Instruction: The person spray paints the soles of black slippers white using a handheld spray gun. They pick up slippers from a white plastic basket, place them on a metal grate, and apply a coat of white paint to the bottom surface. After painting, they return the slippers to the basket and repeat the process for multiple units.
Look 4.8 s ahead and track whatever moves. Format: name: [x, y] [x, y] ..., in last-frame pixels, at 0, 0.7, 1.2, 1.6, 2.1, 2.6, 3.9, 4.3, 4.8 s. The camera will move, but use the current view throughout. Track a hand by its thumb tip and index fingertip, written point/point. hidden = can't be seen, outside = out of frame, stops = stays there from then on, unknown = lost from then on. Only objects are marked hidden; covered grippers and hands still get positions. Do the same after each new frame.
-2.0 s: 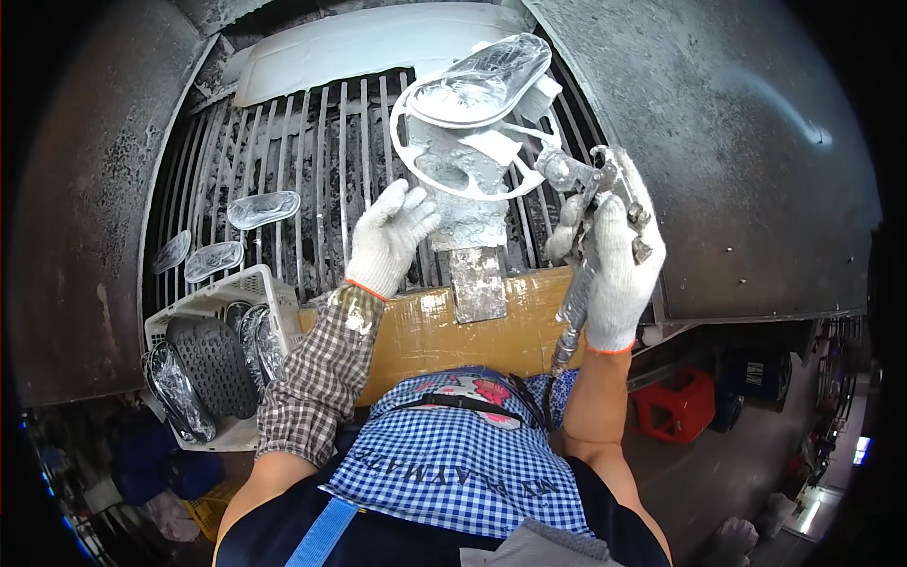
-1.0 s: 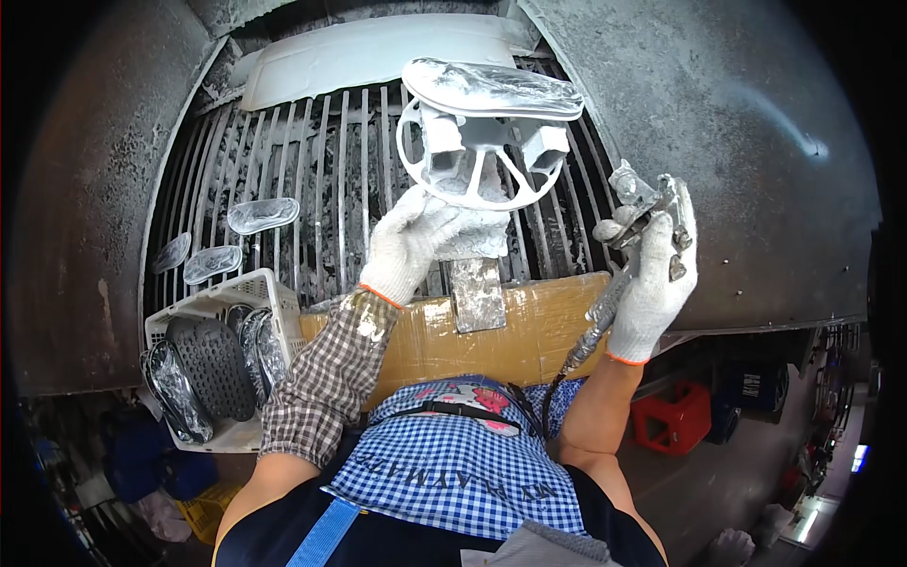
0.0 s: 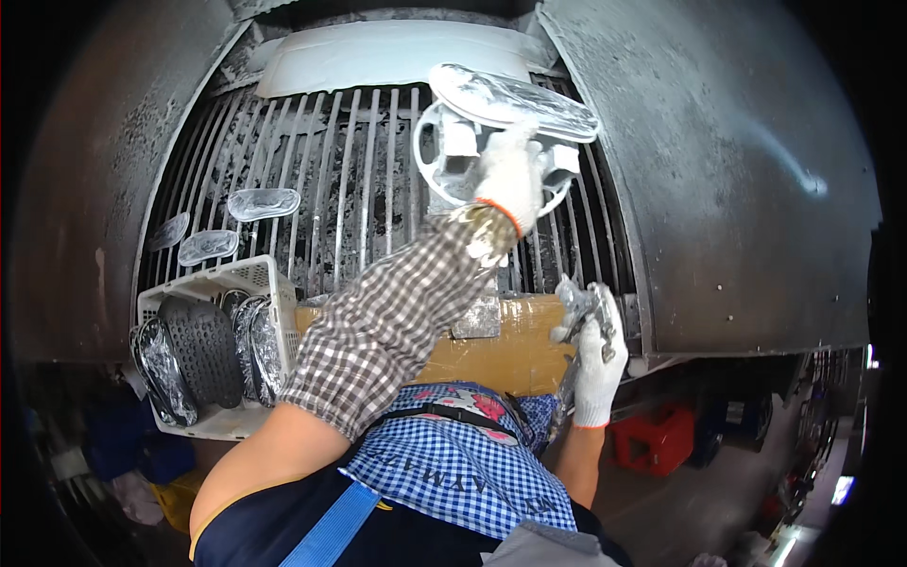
paint-covered spray gun: [584, 308] [556, 319] [548, 315] [542, 309] [528, 298] [530, 296] [523, 294] stops
film-wrapped slipper sole: [514, 103] [310, 115] [344, 245] [295, 235] stops
stack of film-wrapped black soles: [162, 371] [162, 371] [162, 371] [162, 371] [162, 371] [162, 371] [164, 356] [170, 355] [172, 357]
left hand: [533, 126]/[536, 128] [382, 122]/[375, 106] [353, 244]/[353, 237] [384, 226]/[393, 230] [269, 299]/[276, 289] [228, 358]/[207, 355] [178, 369]/[137, 377] [166, 347]/[137, 351] [162, 351]/[137, 349]
right hand: [590, 319]/[597, 290] [558, 327]/[563, 297] [552, 325]/[558, 297] [550, 313]/[552, 285] [538, 298]/[538, 272] [537, 301]/[540, 275] [529, 297]/[531, 271] [527, 296]/[529, 271] [522, 296]/[524, 269]

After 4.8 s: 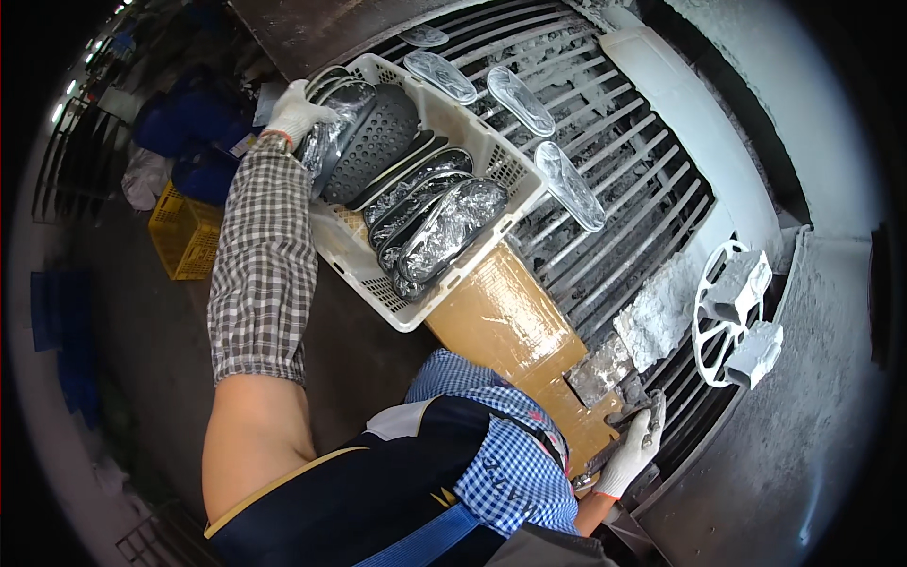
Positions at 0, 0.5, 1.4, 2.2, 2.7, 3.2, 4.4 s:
paint-covered spray gun: [641, 405] [639, 402] [636, 404] [635, 403] [633, 402] hidden [640, 425]
film-wrapped slipper sole: hidden hidden hidden [483, 218] [477, 222] [468, 225] [746, 227]
stack of film-wrapped black soles: [332, 128] [405, 188] [467, 221] [459, 214] [451, 209] stops
left hand: [331, 114]/[305, 86] [428, 148]/[426, 118] [443, 286]/[412, 221] [462, 281]/[435, 233] [425, 267]/[441, 221] [422, 271]/[409, 208] [689, 121]/[687, 95]

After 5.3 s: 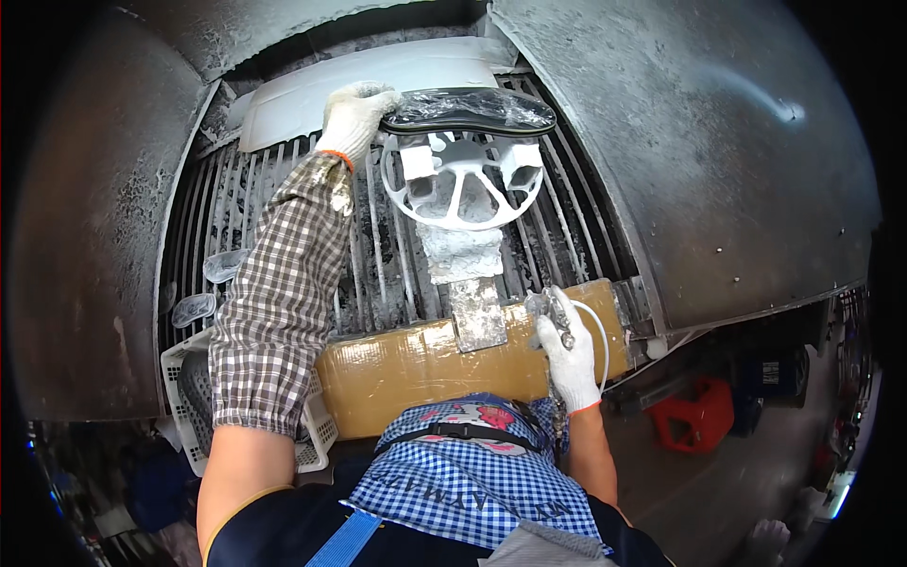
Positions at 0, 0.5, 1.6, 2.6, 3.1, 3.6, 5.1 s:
paint-covered spray gun: [548, 310] [542, 309] [540, 236] [544, 175] [550, 174] [593, 177] [632, 194]
left hand: [397, 97]/[393, 95] [491, 134]/[463, 111] [362, 178]/[340, 144] [443, 236]/[454, 215] [445, 241]/[456, 222] [440, 239]/[450, 219] [387, 214]/[401, 200]
right hand: [541, 321]/[551, 290] [534, 321]/[545, 293] [543, 257]/[544, 208] [539, 188]/[545, 154] [552, 187]/[557, 153] [595, 181]/[599, 152] [646, 200]/[643, 171]

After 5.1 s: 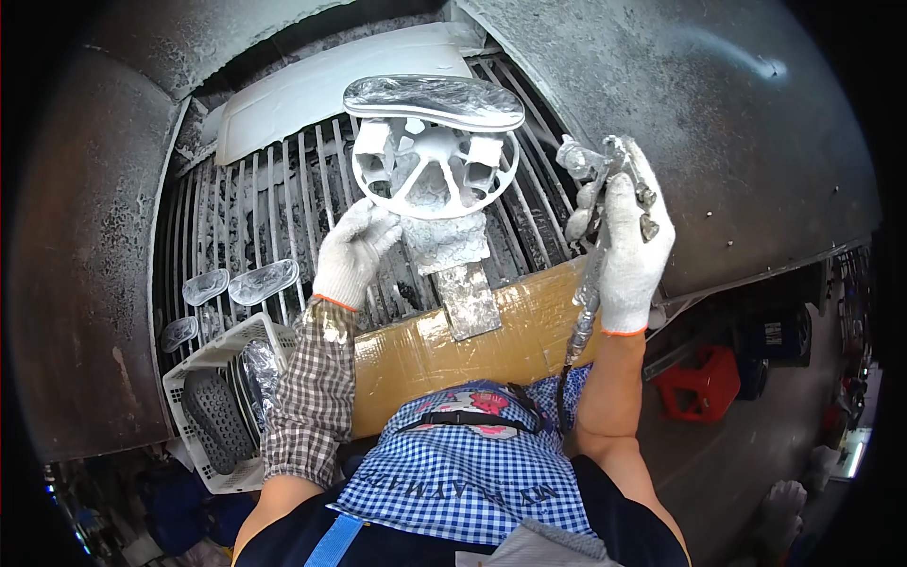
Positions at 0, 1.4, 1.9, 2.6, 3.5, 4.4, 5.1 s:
paint-covered spray gun: [604, 172] [564, 201] [549, 179] [560, 158] [551, 192] [604, 184] [589, 209]
left hand: [361, 214]/[375, 198] [364, 218]/[380, 203] [341, 202]/[352, 195] [317, 177]/[329, 170] [386, 230]/[395, 216] [380, 223]/[398, 206] [342, 211]/[354, 202]
right hand: [619, 178]/[616, 145] [583, 209]/[578, 168] [561, 189]/[558, 153] [575, 161]/[568, 132] [565, 204]/[566, 163] [612, 198]/[617, 163] [610, 221]/[614, 182]

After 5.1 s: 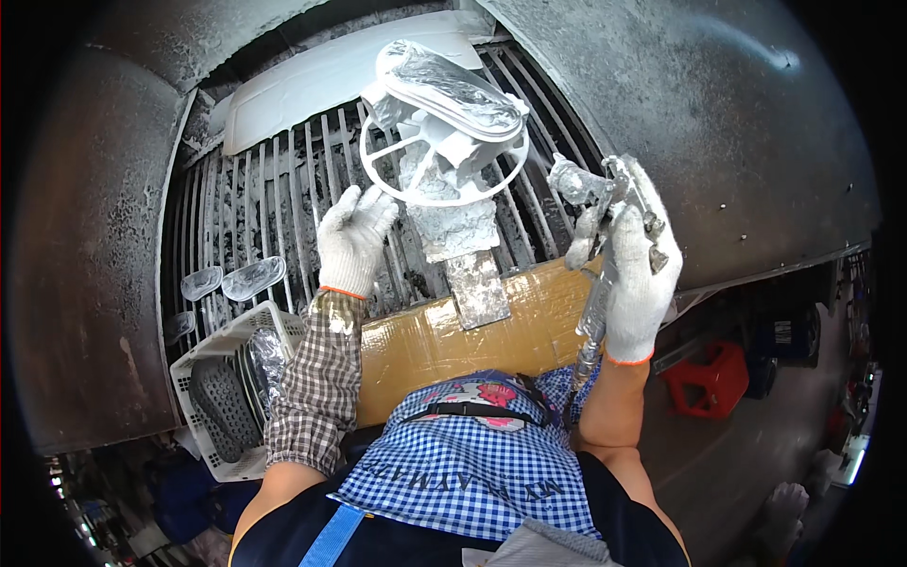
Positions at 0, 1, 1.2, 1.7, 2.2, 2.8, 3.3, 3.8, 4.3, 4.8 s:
paint-covered spray gun: [602, 193] [536, 153] [546, 128] [544, 144] [566, 210] [546, 282] [537, 292] [527, 286] [519, 285] [513, 282]
film-wrapped slipper sole: [451, 89] [433, 91] [434, 90] [437, 85] [432, 82] [427, 86] [330, 93] [348, 262] [319, 243] [319, 243]
stack of black treaded soles: [224, 407] [224, 407] [224, 407] [224, 407] [224, 407] [224, 407] [224, 407] [224, 407] [224, 407] [218, 389]
left hand: [349, 197]/[362, 188] [395, 221]/[412, 213] [395, 221]/[413, 208] [380, 207]/[403, 186] [414, 215]/[428, 203] [463, 80]/[476, 81] [374, 104]/[359, 86] [345, 258]/[346, 251] [348, 229]/[355, 238] [226, 373]/[210, 386]
right hand: [625, 205]/[628, 165] [552, 161]/[546, 127] [559, 132]/[555, 105] [549, 160]/[555, 123] [554, 226]/[572, 187] [530, 311]/[549, 255] [522, 311]/[534, 261] [515, 306]/[523, 261] [513, 306]/[518, 260] [500, 297]/[502, 254]

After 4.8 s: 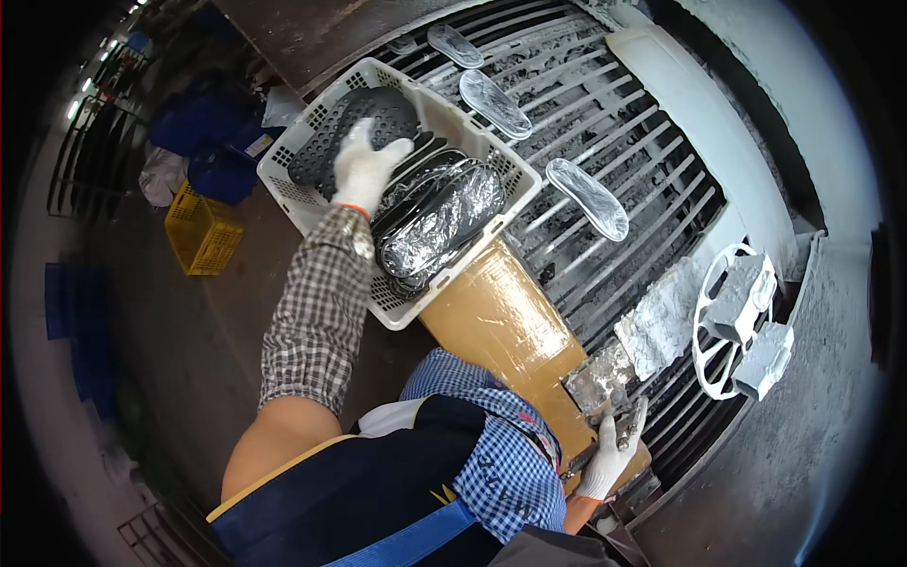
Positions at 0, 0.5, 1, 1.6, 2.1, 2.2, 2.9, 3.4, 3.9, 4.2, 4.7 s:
paint-covered spray gun: [624, 420] [627, 419] [629, 420] [627, 416] [627, 415] [626, 415] [626, 419] [637, 434] [635, 428] [634, 431] [642, 440]
stack of black treaded soles: [374, 133] [377, 139] [398, 147] [437, 162] [460, 208] hidden hidden hidden hidden hidden hidden
film-wrapped slipper sole: hidden hidden hidden hidden [467, 200] [464, 206] [492, 136] [621, 295] [658, 382] [674, 407] [685, 411]
left hand: [410, 143]/[375, 123] [372, 159]/[332, 129] [400, 178]/[369, 150] [409, 198]/[416, 163] [438, 249]/[448, 194] [429, 257]/[429, 190] [408, 126]/[397, 97] [584, 274]/[590, 248] [629, 354]/[661, 352] [640, 381]/[676, 395] [660, 382]/[692, 386]
right hand: [610, 416]/[641, 399] [614, 415]/[645, 400] [615, 414]/[645, 398] [615, 413]/[645, 398] [616, 414]/[646, 400] [615, 416]/[645, 400] [608, 424]/[636, 405] [623, 435]/[652, 422] [616, 433]/[656, 414] [618, 429]/[666, 407] [632, 435]/[670, 427]

